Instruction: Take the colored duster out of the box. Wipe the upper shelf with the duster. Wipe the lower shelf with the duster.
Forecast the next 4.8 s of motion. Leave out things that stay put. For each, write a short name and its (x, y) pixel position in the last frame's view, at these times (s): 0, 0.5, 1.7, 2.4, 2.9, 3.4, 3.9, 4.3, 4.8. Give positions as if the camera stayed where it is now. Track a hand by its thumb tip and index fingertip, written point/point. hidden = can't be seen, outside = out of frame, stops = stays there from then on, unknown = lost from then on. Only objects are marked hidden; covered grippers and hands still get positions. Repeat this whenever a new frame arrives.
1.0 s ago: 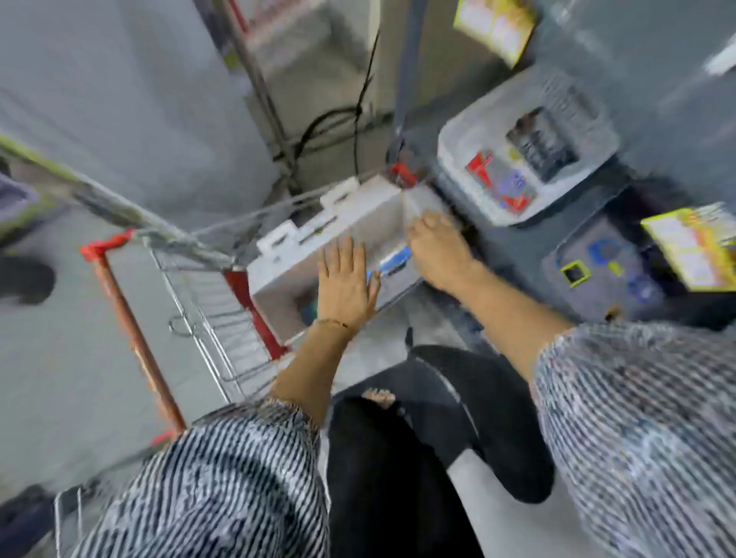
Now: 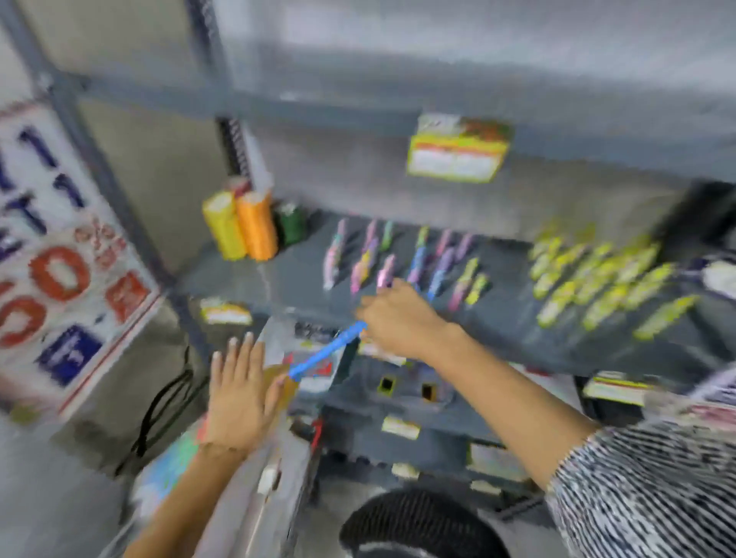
rainbow duster with blue handle: (274, 383) outside outside (613, 40) outside (546, 45) (328, 12) (482, 41) outside
left hand: (285, 366)/(264, 354) outside (646, 158)/(630, 112) (510, 136)/(470, 95) (510, 134)/(478, 90) (463, 116)/(412, 73) (346, 78)/(296, 35) (406, 86)/(369, 37) (416, 61)/(381, 10)
right hand: (368, 326)/(365, 321) outside outside (687, 138)/(654, 133) outside (587, 154)/(570, 135) (433, 84)/(413, 100) (604, 92)/(587, 89) (542, 30)/(518, 26)

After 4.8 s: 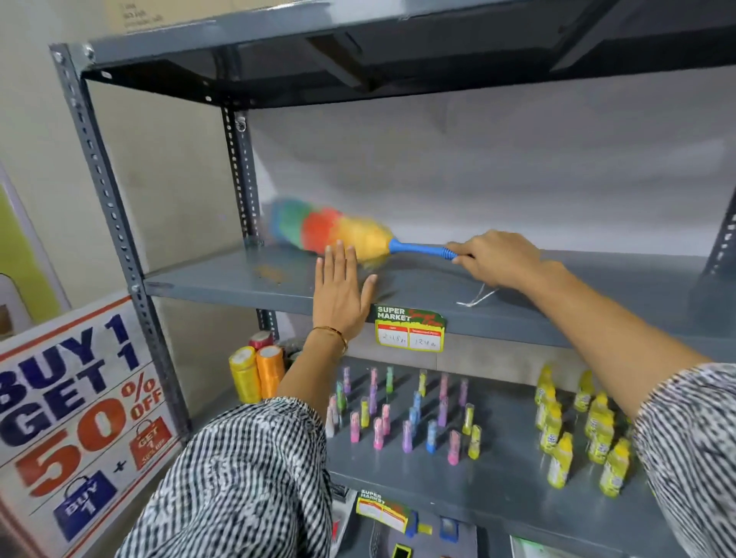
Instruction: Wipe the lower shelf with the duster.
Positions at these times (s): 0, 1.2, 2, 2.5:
rainbow duster with blue handle: (362, 238) (331, 246) (293, 319) (226, 528)
left hand: (371, 275)/(347, 246) (371, 277)/(357, 251) (394, 330)/(371, 306) (297, 487)/(288, 472)
right hand: (454, 253)/(442, 248) (416, 258)/(408, 254) (449, 321)/(424, 303) (363, 442)/(332, 443)

